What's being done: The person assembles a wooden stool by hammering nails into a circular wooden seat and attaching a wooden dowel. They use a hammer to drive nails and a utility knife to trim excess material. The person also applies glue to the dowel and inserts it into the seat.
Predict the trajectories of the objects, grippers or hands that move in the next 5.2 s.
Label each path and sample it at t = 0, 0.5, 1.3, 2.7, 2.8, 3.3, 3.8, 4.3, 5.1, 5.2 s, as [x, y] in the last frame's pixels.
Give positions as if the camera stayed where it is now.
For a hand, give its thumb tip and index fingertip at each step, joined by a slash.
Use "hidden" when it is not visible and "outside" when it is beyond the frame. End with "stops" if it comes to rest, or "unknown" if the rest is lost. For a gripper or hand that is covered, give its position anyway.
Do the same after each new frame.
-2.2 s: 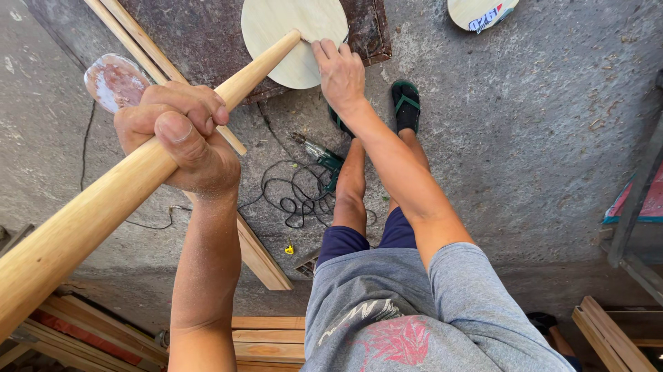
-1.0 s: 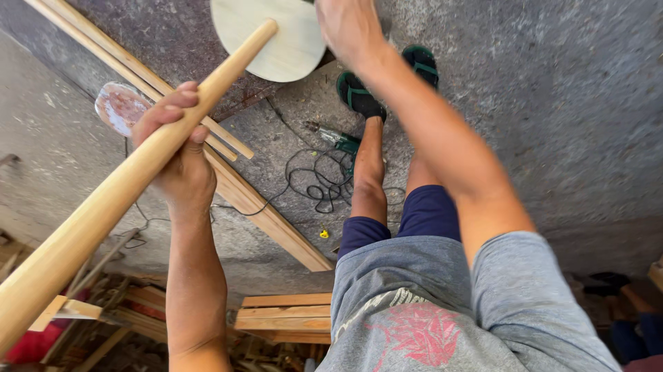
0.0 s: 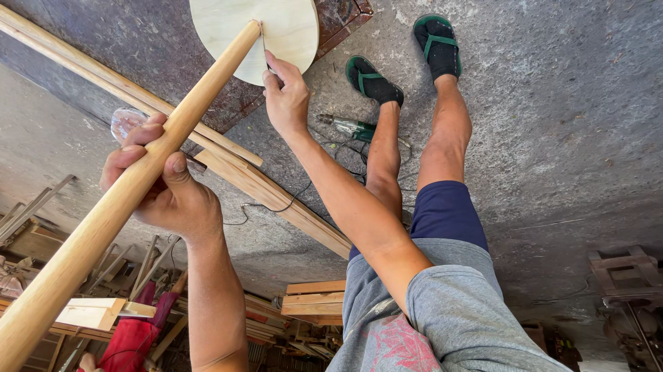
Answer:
wooden stand with two round ends: [153, 160] [157, 151] [164, 146] [161, 150] [161, 150] [160, 150] [160, 152] [160, 155] [166, 142] [169, 140]
small knife: [266, 57] [273, 60] [268, 62] [268, 55] [268, 55] [277, 60] [265, 34] [265, 32] [287, 51] [284, 57]
left hand: [177, 158]/[135, 150] [173, 158]/[130, 150] [176, 156]/[130, 151] [175, 160]/[129, 155] [175, 159]/[129, 156] [175, 161]/[127, 155] [178, 164]/[130, 158] [179, 162]/[133, 158] [184, 164]/[134, 144] [182, 157]/[133, 136]
right hand: [267, 74]/[268, 55] [279, 81]/[278, 65] [276, 84]/[272, 68] [270, 77]/[270, 56] [271, 78]/[270, 58] [286, 77]/[281, 63] [281, 52]/[271, 40] [285, 50]/[273, 37] [297, 69]/[292, 56] [289, 75]/[288, 56]

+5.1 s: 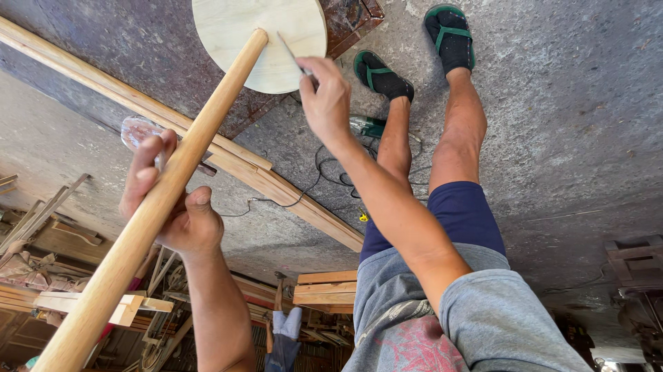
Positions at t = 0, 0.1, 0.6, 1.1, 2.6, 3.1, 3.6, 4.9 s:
wooden stand with two round ends: [176, 174] [178, 170] [174, 184] [170, 178] [179, 174] [184, 181] [183, 179] [98, 263]
small knife: [294, 57] [290, 63] [277, 74] [290, 51] [273, 58] [293, 52] [285, 49] [657, 84]
left hand: [195, 195]/[143, 178] [193, 187]/[143, 171] [193, 182]/[154, 171] [194, 177]/[152, 167] [207, 163]/[170, 152] [213, 163]/[178, 156] [214, 159]/[169, 161] [138, 224]/[111, 215]
right hand: [304, 75]/[299, 61] [297, 82]/[295, 62] [288, 93]/[284, 78] [304, 70]/[296, 50] [282, 80]/[275, 64] [309, 77]/[300, 51] [298, 81]/[293, 54] [658, 79]/outside

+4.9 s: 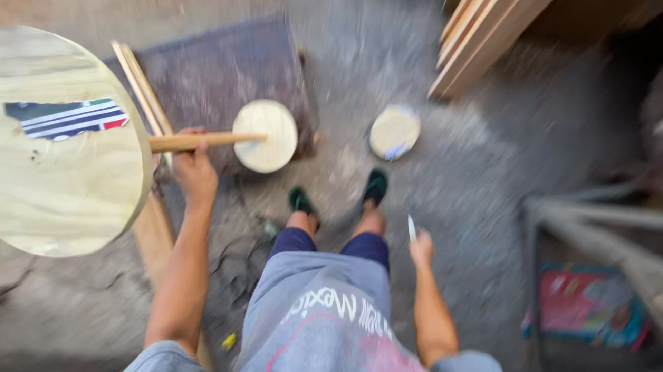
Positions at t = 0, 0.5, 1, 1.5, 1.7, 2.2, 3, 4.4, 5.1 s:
wooden stand with two round ends: [176, 143] [167, 81] outside outside outside outside outside outside outside
small knife: [412, 231] [438, 139] outside outside outside outside outside outside outside
left hand: [207, 139]/[201, 131] [167, 75]/[158, 75] outside outside outside outside outside outside outside
right hand: [411, 228]/[416, 223] [471, 122]/[472, 126] outside outside outside outside outside outside outside

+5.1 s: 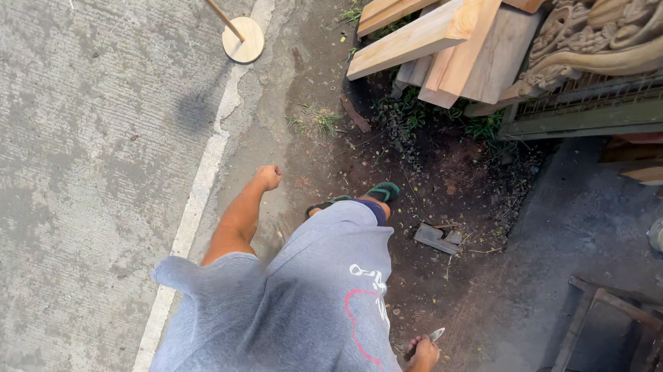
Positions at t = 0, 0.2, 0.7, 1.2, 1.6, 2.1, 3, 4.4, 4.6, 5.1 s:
small knife: [431, 339] [461, 353] outside outside outside outside outside hidden hidden hidden
left hand: [281, 174]/[281, 171] [319, 160]/[319, 157] [480, 228]/[482, 224] [601, 242]/[599, 229] [649, 240]/[638, 232] outside outside outside outside outside
right hand: [427, 324]/[424, 326] [460, 335]/[455, 336] outside outside outside outside outside outside outside outside

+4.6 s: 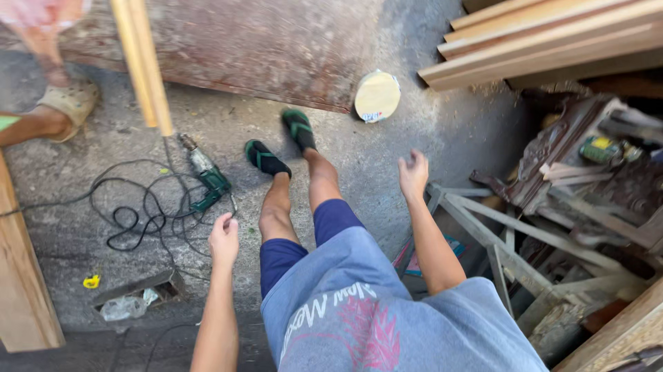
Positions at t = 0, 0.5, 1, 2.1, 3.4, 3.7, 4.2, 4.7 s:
round wooden disc with sticker: [377, 96] [377, 96] [373, 109] [381, 180] [227, 228] [238, 211] [295, 74] [284, 24]
left hand: [233, 221]/[229, 215] [325, 141]/[323, 137] [350, 110]/[350, 101] [350, 194]/[345, 184] [205, 247]/[199, 255] [207, 226]/[203, 233] [259, 86]/[244, 70] [257, 65]/[235, 35]
right hand: [400, 156]/[413, 147] [393, 142]/[398, 139] [384, 123]/[390, 117] [406, 178]/[408, 164] [291, 218]/[289, 222] [304, 202]/[301, 204] [334, 64]/[337, 47] [319, 42]/[318, 9]

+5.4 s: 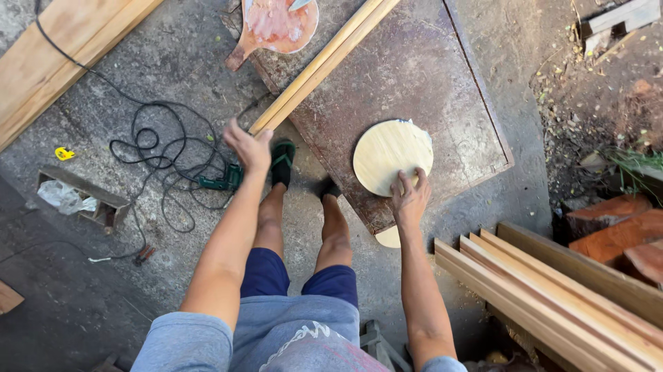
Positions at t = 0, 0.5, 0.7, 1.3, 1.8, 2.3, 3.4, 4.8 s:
wooden dowel: [331, 62] [348, 87] [342, 122] [311, 167] [295, 223] [334, 276] [369, 187] [319, 187]
left hand: [267, 132]/[233, 120] [266, 186]/[271, 181] [268, 222]/[274, 226] [116, 243]/[158, 189] outside [177, 72]/[174, 57] [389, 262]/[382, 240] [340, 243]/[336, 232]
right hand: [393, 186]/[400, 172] [348, 189]/[365, 180] [315, 164]/[319, 157] [297, 227]/[301, 205] [287, 265]/[297, 249] outside outside [601, 180]/[601, 165]

